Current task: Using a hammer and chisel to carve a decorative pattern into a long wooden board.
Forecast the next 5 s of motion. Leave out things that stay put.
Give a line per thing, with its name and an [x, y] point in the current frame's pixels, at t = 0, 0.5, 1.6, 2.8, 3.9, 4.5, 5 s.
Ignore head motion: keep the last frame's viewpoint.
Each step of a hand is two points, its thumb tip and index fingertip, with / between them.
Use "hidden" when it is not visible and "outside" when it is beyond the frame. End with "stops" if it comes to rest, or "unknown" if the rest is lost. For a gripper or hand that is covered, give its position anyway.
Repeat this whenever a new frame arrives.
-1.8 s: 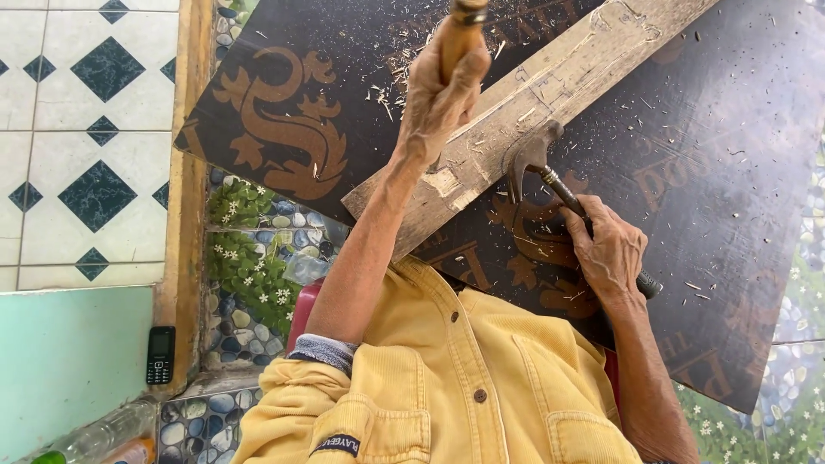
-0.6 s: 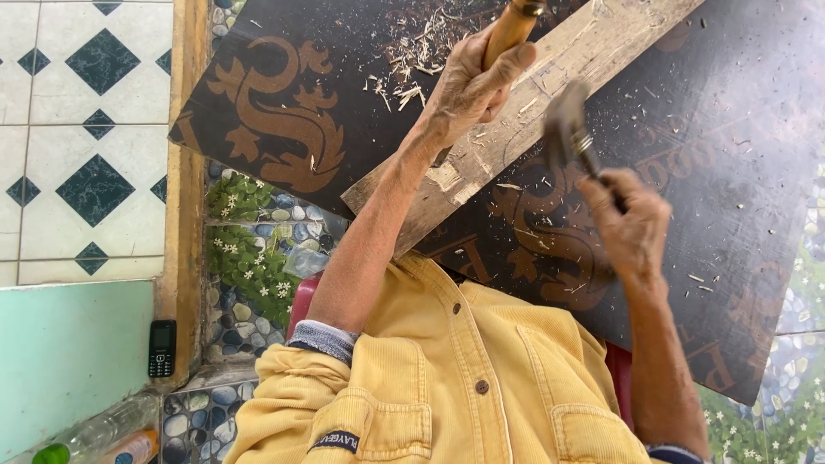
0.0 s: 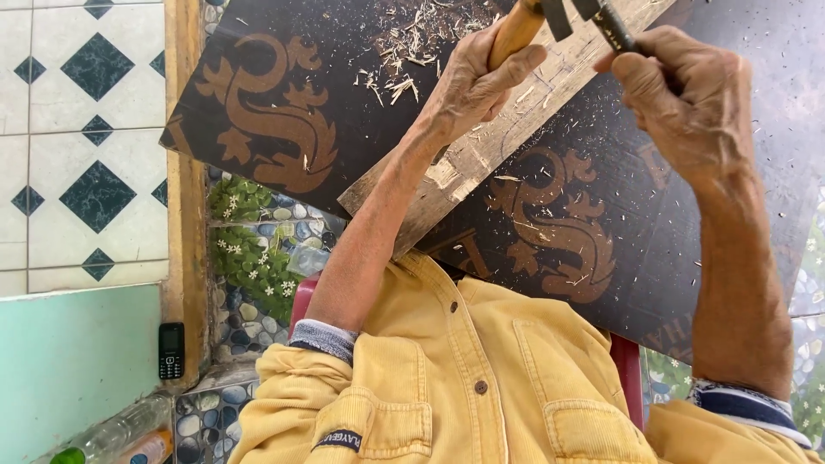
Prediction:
wooden-handled chisel: [511, 41] [495, 26] [496, 14] [514, 27] [501, 26] stops
claw hammer with black grip: [619, 36] [604, 22] [600, 14] [607, 35] [641, 12] [615, 14] [602, 14]
left hand: [537, 63]/[544, 47] [512, 39]/[516, 9] [498, 35]/outside [514, 50]/[523, 33] [509, 50]/[518, 29] [511, 54]/[522, 38] [506, 52]/[516, 33]
right hand: [620, 54]/[611, 66] [614, 40]/[605, 51] [610, 37]/[598, 52] [617, 59]/[607, 68] [649, 22]/[621, 33] [622, 19]/[613, 50] [612, 30]/[599, 49]

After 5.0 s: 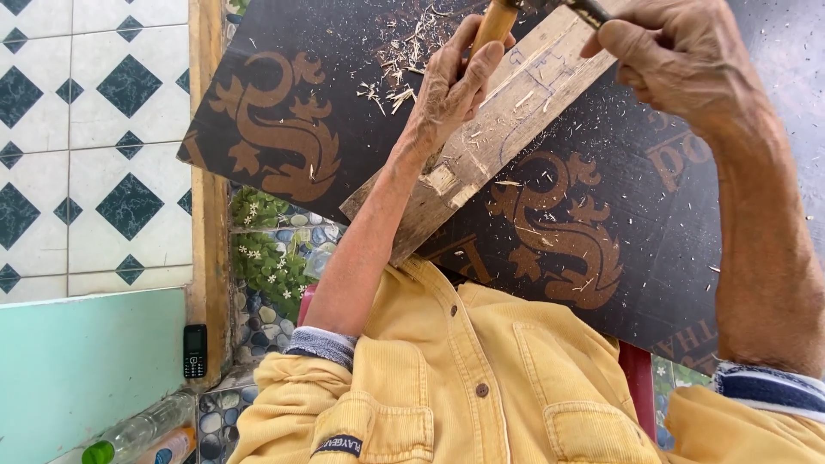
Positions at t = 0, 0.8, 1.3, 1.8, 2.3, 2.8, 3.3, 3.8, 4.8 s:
wooden-handled chisel: [491, 30] [489, 34] [489, 32] [493, 24] [465, 34] [433, 83] [414, 105] stops
claw hammer with black grip: [593, 15] [580, 27] [594, 19] [606, 7] [585, 117] [562, 126] [571, 146] stops
left hand: [494, 58]/[507, 38] [494, 54]/[501, 47] [492, 53]/[499, 15] [496, 50]/[508, 47] [471, 47]/[487, 44] [436, 24]/[457, 25] [381, 25]/outside [381, 22]/outside [374, 23]/outside
right hand: [603, 31]/[592, 50] [588, 39]/[579, 65] [599, 24]/[592, 54] [609, 21]/[601, 49] [580, 123]/[593, 124] [533, 143]/[540, 141] [414, 179]/[427, 176] [433, 162]/[447, 164] [478, 183]/[442, 166]

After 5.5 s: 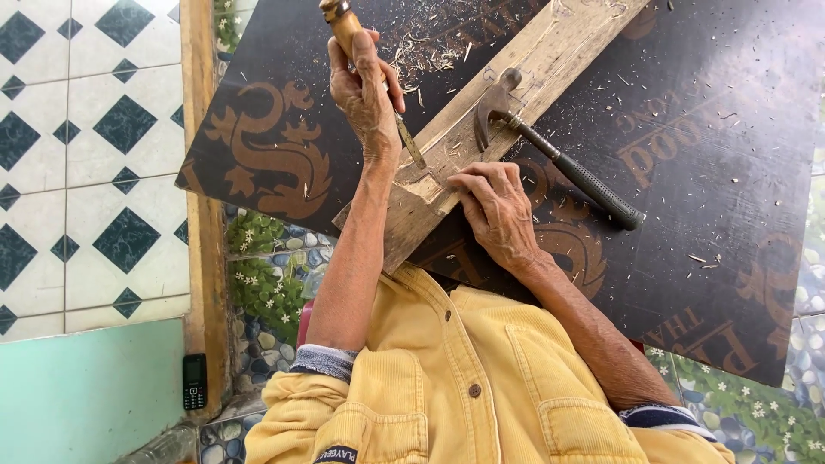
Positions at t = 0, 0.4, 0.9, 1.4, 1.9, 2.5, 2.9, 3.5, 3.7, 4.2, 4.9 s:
wooden-handled chisel: [384, 93] [388, 88] [339, 128] [326, 159] [339, 180] [349, 192] [359, 199] [420, 238] [445, 250] [317, 194] [401, 245]
left hand: [362, 47]/[375, 40] [372, 39]/[382, 33] [312, 87]/[305, 87] [312, 149]/[291, 131] [335, 174]/[303, 163] [346, 184]/[318, 179] [369, 201]/[337, 191] [446, 250]/[431, 233] [450, 256]/[454, 244] [336, 196]/[311, 183] [385, 235]/[389, 207]
right hand: [457, 189]/[453, 178] [442, 205]/[443, 181] [435, 200]/[434, 172] [438, 197]/[435, 171] [436, 196]/[431, 171] [438, 195]/[433, 172] [440, 195]/[434, 171] [441, 196]/[434, 172] [441, 197]/[431, 172] [440, 195]/[433, 171] [509, 34]/[515, 34]

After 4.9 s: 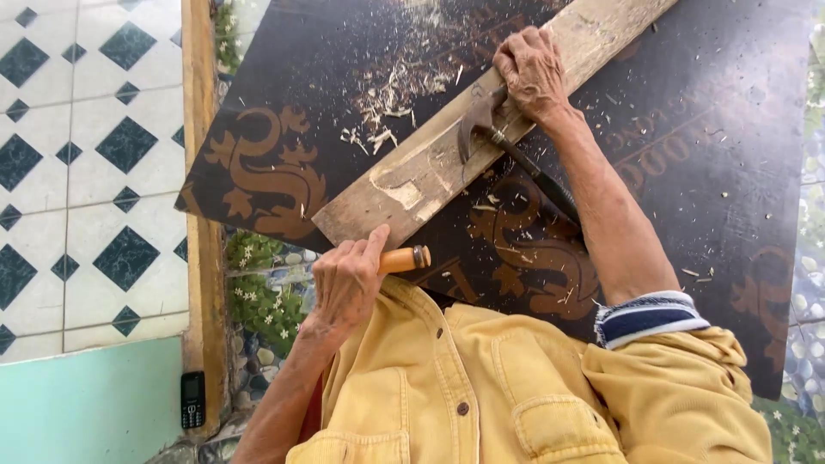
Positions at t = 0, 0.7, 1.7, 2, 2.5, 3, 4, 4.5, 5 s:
wooden-handled chisel: [394, 260] [352, 253] [270, 142] [286, 130] [288, 135] [281, 147] [276, 181] [276, 183] [272, 187]
claw hammer with black grip: [531, 170] [531, 170] [490, 198] [491, 196] [490, 197] [490, 197] [488, 197] [486, 200] [468, 203]
long carved wooden board: [516, 103] [512, 120] stops
left hand: [379, 250]/[382, 223] [349, 240]/[345, 219] [260, 115]/[293, 156] [254, 130]/[288, 104] [273, 106]/[264, 97] [262, 121]/[260, 118] [261, 172]/[249, 168] [263, 175]/[252, 172] [263, 180]/[253, 178]
right hand: [499, 55]/[504, 55] [506, 81]/[506, 81] [490, 203]/[494, 184] [493, 202]/[496, 184] [491, 203]/[495, 184] [491, 203]/[494, 183] [485, 201]/[494, 184] [484, 202]/[491, 186] [474, 230]/[467, 199]

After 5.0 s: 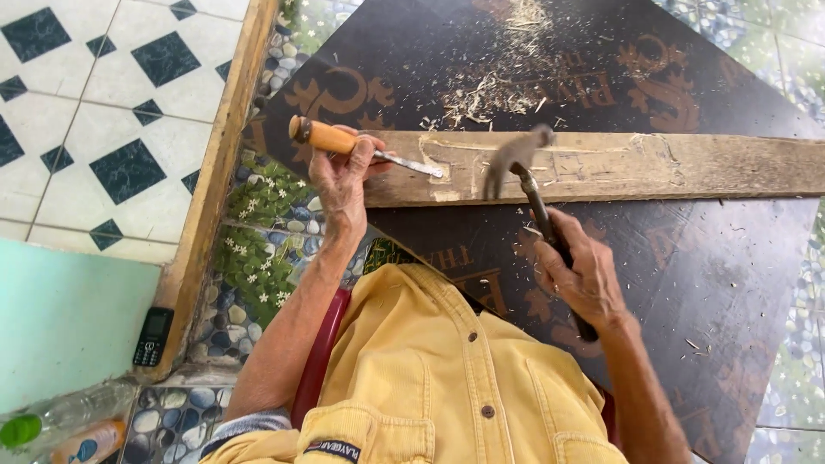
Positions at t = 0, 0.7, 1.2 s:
claw hammer with black grip: [544, 222] [338, 83] [414, 42]
left hand: [362, 141]/[350, 136] [372, 147]/[362, 142] [387, 152]/[377, 145]
right hand: [540, 248]/[540, 218] [342, 93]/[295, 88] [449, 67]/[417, 24]

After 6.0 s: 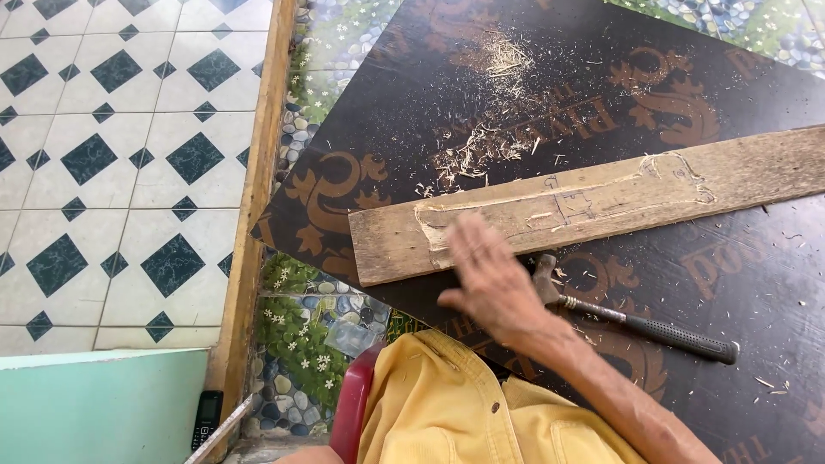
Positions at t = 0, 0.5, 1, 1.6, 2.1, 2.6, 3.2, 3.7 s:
wooden-handled chisel: hidden hidden [580, 370] [586, 332] [513, 274] [298, 210] [468, 233] [489, 212]
right hand: [441, 294]/[445, 237] [424, 281]/[416, 241] [554, 323]/[556, 372] [579, 301]/[555, 271] [550, 278]/[538, 264] [457, 218]/[437, 212] [477, 215]/[456, 215] [501, 197]/[487, 193]

